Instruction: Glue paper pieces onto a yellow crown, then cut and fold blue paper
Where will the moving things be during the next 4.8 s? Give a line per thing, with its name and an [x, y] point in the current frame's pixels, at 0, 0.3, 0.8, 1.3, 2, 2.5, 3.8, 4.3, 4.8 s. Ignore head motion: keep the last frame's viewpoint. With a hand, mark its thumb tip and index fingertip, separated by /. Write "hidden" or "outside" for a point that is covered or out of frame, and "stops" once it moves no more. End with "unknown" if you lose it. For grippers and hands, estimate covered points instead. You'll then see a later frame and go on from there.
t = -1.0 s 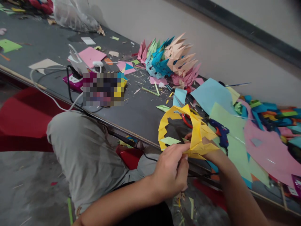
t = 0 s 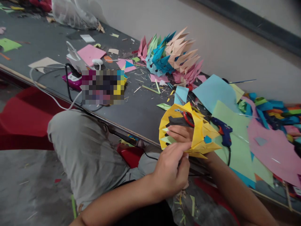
yellow paper crown: [188, 131] [188, 131] [187, 130] [187, 131] [188, 132] [188, 131] [187, 131] [186, 124] [184, 126]
blue hot glue gun: [223, 129] [223, 129] [223, 129] [223, 129] [223, 129] [223, 129] [223, 129] [218, 125] [231, 122]
folded green paper diamond: [166, 130] [164, 130] [164, 129] [164, 129] [164, 130] [164, 129] [167, 131] [174, 127] [168, 128]
left hand: [186, 156]/[196, 148] [186, 156]/[196, 148] [186, 156]/[196, 147] [186, 156]/[196, 148] [186, 156]/[198, 149] [187, 157]/[198, 150] [187, 156]/[198, 148] [181, 151]/[190, 139] [182, 155]/[199, 141]
right hand: [174, 140]/[165, 136] [173, 140]/[162, 134] [169, 140]/[161, 135] [169, 134]/[162, 133] [167, 133]/[163, 131] [166, 137]/[160, 132] [172, 145]/[162, 135] [208, 124]/[208, 124] [225, 127]/[225, 130]

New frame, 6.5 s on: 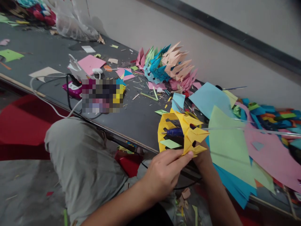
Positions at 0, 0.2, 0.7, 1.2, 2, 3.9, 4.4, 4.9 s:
yellow paper crown: [182, 134] [182, 134] [183, 134] [178, 133] [172, 133] [186, 141] stops
blue hot glue gun: [178, 133] [178, 133] [181, 134] [222, 136] [223, 138] stops
folded green paper diamond: [171, 144] [171, 144] [171, 145] [163, 142] [160, 141] [170, 151] [168, 149] [169, 149]
folded green paper diamond: [161, 112] [161, 112] [161, 112] [161, 112] hidden hidden hidden [166, 132]
left hand: [182, 163]/[195, 154] [182, 163]/[194, 154] [182, 163]/[194, 154] [185, 169]/[196, 160] [173, 166]/[185, 158] [191, 177]/[204, 170] [189, 175]/[203, 168] [187, 177]/[202, 168]
right hand: [184, 140]/[184, 134] [187, 141]/[186, 132] [192, 141]/[194, 134] [220, 138]/[228, 144] [162, 117]/[159, 113] unknown

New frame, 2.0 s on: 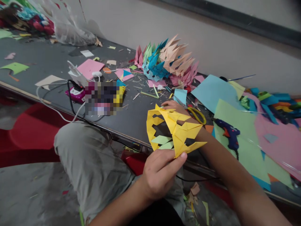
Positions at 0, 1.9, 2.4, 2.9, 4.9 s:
yellow paper crown: [173, 131] [189, 141] [187, 139] stops
folded green paper diamond: [162, 139] [173, 149] stops
folded green paper diamond: hidden hidden hidden [168, 130] [163, 137]
left hand: [176, 164]/[188, 156] [195, 175]/[209, 167] [193, 173]/[208, 165] [192, 174]/[206, 166] [191, 174]/[207, 167]

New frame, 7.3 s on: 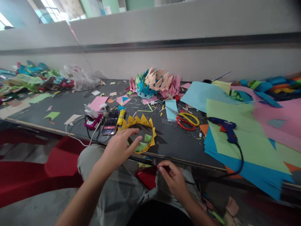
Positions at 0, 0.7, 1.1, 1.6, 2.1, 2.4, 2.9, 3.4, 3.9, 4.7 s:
yellow paper crown: [139, 134] [140, 134] [140, 133] [140, 134] [139, 126] [153, 120] [154, 128] [154, 134] stops
left hand: [141, 137]/[140, 132] [151, 137]/[144, 143] [152, 135]/[146, 143] [154, 137]/[146, 143] [149, 135]/[147, 136] [153, 138]/[153, 138] [159, 153]/[155, 143] [161, 156]/[157, 144] [161, 159]/[157, 147] [162, 162]/[157, 148]
right hand: [162, 166]/[159, 166] [155, 147]/[151, 144] [154, 148]/[149, 143] [153, 147]/[149, 142] [149, 148]/[146, 140] [160, 140]/[156, 139] [173, 146]/[169, 145] stops

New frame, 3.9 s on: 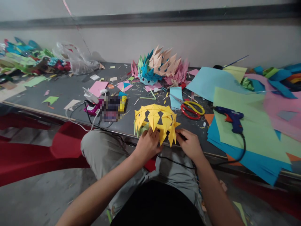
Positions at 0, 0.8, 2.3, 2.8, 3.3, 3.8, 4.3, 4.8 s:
yellow paper crown: [156, 123] [155, 123] [158, 128] [164, 117] [165, 113] [155, 112] [161, 112] [158, 112]
left hand: [162, 145]/[158, 134] [163, 148]/[158, 135] [182, 146]/[179, 131] [185, 143]/[169, 123] [187, 137]/[170, 124] [179, 133]/[164, 123] [173, 129]/[164, 123] [172, 127]/[164, 123]
right hand: [177, 133]/[172, 134] [176, 133]/[171, 134] [191, 127]/[181, 133] [204, 125]/[187, 129] [205, 124]/[188, 129] [203, 124]/[187, 129] [204, 122]/[191, 128] [203, 122]/[190, 128]

